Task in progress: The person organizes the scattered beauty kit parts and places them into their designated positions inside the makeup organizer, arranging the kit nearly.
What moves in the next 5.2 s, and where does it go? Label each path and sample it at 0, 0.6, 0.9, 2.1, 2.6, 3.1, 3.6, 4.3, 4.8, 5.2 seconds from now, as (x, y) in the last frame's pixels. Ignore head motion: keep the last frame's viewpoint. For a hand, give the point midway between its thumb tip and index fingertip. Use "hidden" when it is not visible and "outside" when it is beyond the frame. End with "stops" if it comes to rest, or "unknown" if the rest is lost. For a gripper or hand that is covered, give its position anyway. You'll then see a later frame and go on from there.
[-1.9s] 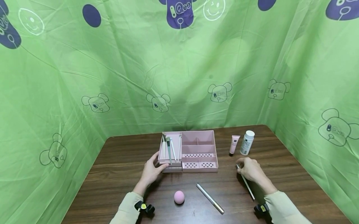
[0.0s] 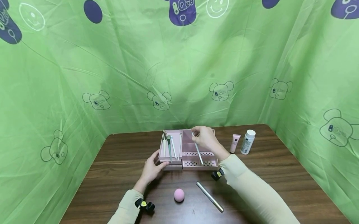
slim white makeup brush: (197, 149) (185, 143) (178, 141) (173, 146) stops
right hand: (191, 135) (179, 129) (176, 127) (183, 133) (187, 137) (191, 145) (195, 148) (200, 157) (201, 164) (204, 170)

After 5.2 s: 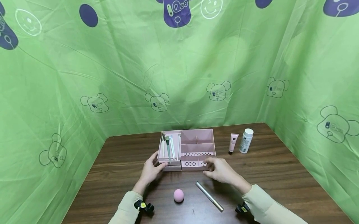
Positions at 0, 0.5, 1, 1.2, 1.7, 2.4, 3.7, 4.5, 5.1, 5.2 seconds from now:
silver cosmetic pen: (209, 197) (209, 197) (209, 197) (209, 197) (211, 196) (213, 187) (206, 162) (203, 154) (202, 150) (202, 150)
right hand: (203, 170) (202, 180) (201, 185) (202, 186) (202, 189) (203, 184) (198, 161) (194, 153) (193, 150) (193, 150)

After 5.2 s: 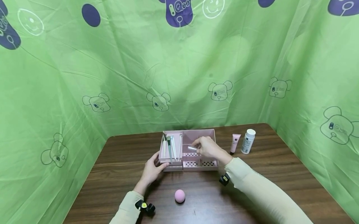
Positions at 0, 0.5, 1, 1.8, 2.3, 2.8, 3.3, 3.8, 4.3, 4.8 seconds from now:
right hand: (194, 150) (196, 148) (196, 148) (194, 151) (190, 160) (187, 165) (184, 171) (180, 178) (177, 181) (175, 183)

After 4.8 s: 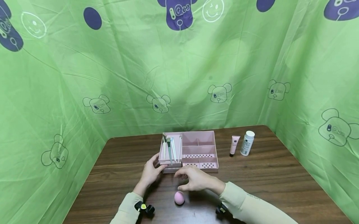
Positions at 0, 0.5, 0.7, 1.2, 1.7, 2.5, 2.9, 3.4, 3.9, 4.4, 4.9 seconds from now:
pink makeup sponge: (179, 198) (179, 198) (179, 198) (179, 198) (179, 198) (182, 189) (186, 183) (187, 173) (187, 166) (188, 161) (190, 159)
right hand: (175, 185) (174, 189) (173, 190) (173, 196) (175, 203) (178, 193) (182, 185) (183, 175) (183, 168) (184, 163) (186, 160)

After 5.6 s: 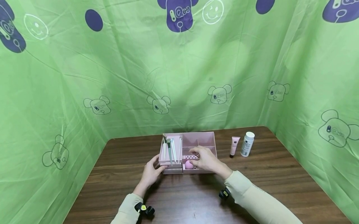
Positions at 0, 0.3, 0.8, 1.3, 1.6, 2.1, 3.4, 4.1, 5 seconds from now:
right hand: (189, 158) (191, 155) (198, 147) (207, 140) (212, 138) (219, 134) (235, 132) (235, 137) (234, 143)

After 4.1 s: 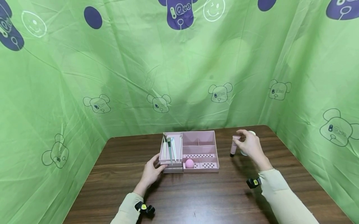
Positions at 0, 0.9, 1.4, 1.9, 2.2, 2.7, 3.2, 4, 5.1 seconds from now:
pink tube with black cap: (234, 146) (234, 146) (232, 145) (231, 144) (230, 141) (226, 136) (217, 131) (202, 129) (196, 134)
right hand: (236, 136) (235, 142) (233, 146) (233, 146) (232, 143) (227, 136) (218, 132) (204, 131) (196, 136)

